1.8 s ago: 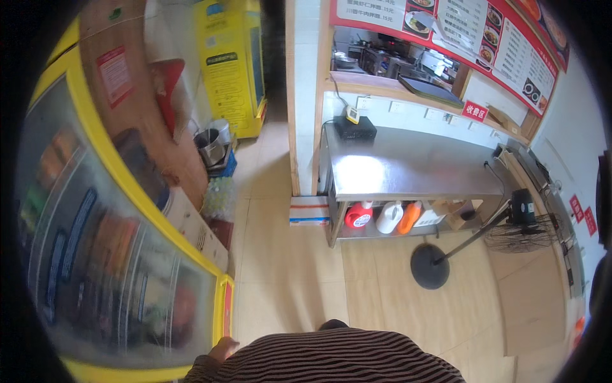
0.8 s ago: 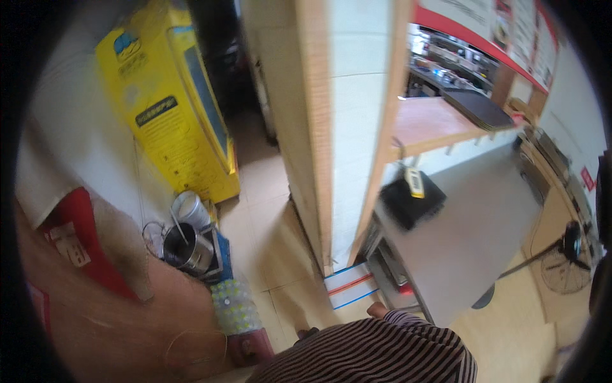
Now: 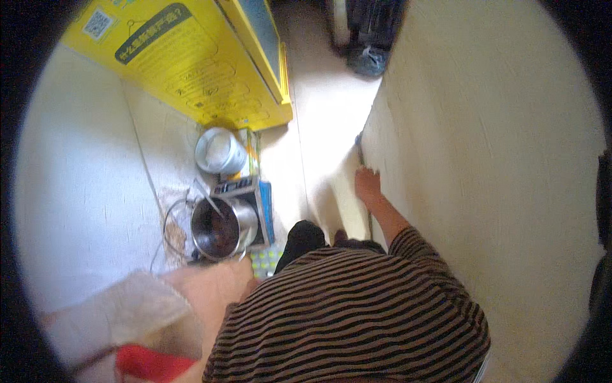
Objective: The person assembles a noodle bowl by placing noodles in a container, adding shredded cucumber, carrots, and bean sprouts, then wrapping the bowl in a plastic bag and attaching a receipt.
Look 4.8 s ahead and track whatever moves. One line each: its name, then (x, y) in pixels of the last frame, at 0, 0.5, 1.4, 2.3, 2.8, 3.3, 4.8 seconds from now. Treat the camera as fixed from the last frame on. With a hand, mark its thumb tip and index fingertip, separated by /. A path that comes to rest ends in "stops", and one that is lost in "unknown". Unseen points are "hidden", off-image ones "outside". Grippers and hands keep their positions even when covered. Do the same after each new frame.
left hand: (265, 279)/(262, 280) (253, 163)/(251, 164) (323, 51)/(316, 55) (421, 43)/(416, 42) (459, 52)/(455, 51) (492, 54)/(490, 55) (509, 32)/(506, 31)
right hand: (348, 187)/(359, 174) (353, 138)/(359, 143) (392, 63)/(403, 73) (482, 97)/(481, 112) (504, 95)/(505, 111) (511, 107)/(510, 117) (535, 57)/(537, 58)

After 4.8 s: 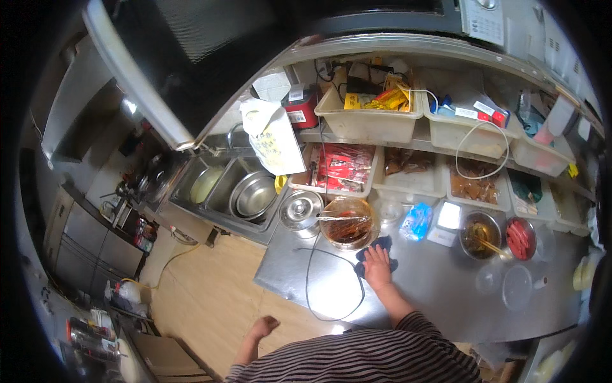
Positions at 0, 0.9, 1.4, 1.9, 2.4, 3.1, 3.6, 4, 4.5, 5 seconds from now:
white paper receipt: (296, 93) (296, 90) (294, 88) (343, 202) (335, 223) stops
left hand: (279, 323)/(275, 322) (297, 91)/(285, 84) (295, 88)/(293, 76) (331, 218)/(336, 177) (312, 239)/(322, 190) (309, 237)/(321, 187) (314, 233)/(326, 183) stops
right hand: (364, 264)/(366, 252) (367, 268)/(369, 259) (369, 266)/(371, 258) (357, 243)/(365, 200) (345, 257)/(342, 244) (347, 261)/(344, 252) stops

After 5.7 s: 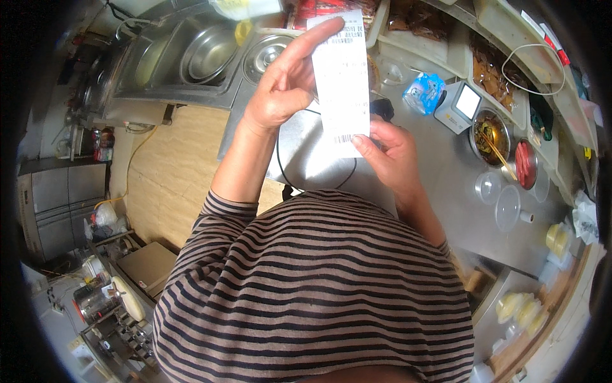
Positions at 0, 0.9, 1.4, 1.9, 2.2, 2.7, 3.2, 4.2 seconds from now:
left hand: (310, 103)/(339, 23) (257, 28)/(332, 11) (275, 28)/(331, 11) (247, 38)/(332, 9) (245, 39)/(332, 8) (240, 42)/(331, 8) (235, 48)/(328, 7) (230, 56)/(326, 8)
right hand: (354, 140)/(349, 129) (351, 141)/(346, 131) (349, 142)/(344, 132) (347, 143)/(343, 135) (347, 141)/(342, 133) (346, 141)/(342, 135) (346, 141)/(342, 135) (342, 146)/(338, 139)

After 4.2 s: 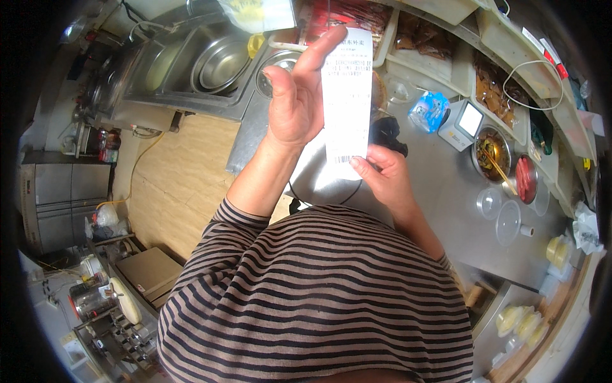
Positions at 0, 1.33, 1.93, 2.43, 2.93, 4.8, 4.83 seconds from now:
left hand: (256, 70)/(343, 29) (326, 107)/(337, 32) (325, 108)/(335, 33) (325, 107)/(337, 31) (324, 106)/(332, 30) (329, 61)/(326, 34) (328, 61)/(325, 34)

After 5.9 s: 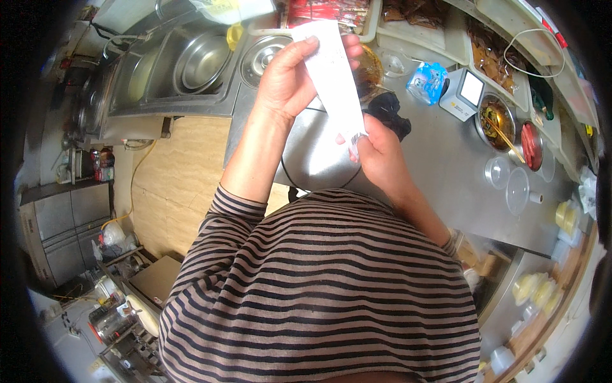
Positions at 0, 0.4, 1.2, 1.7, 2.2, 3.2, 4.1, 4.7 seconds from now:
white paper receipt: (335, 84) (305, 100) (491, 53) hidden hidden (441, 111) (445, 129) (474, 133)
left hand: (315, 39)/(343, 29) (287, 42)/(292, 29) (383, 46)/(403, 49) (427, 114)/(429, 113) (407, 126)/(410, 117) (426, 105)/(423, 82) (442, 100)/(442, 103) (492, 86)/(495, 88)
right hand: (359, 140)/(340, 123) (327, 136)/(327, 123) (486, 100)/(481, 98) (541, 26)/(531, 29) unknown

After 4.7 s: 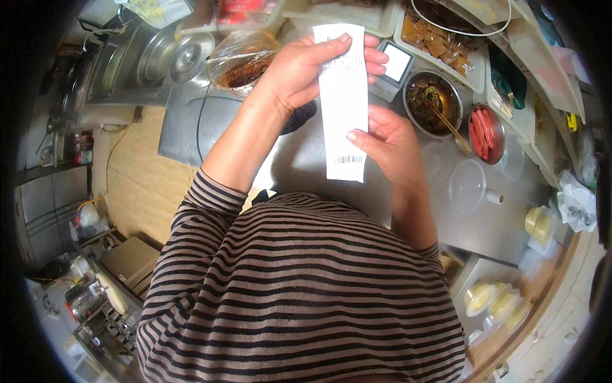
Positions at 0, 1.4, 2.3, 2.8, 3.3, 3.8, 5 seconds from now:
white paper receipt: (343, 101) (362, 96) outside hidden hidden hidden hidden
left hand: (349, 36)/(373, 42) (369, 32)/(385, 37) outside unknown
right hand: (349, 136)/(343, 109) (359, 129)/(353, 110) (391, 7)/(371, 12) unknown

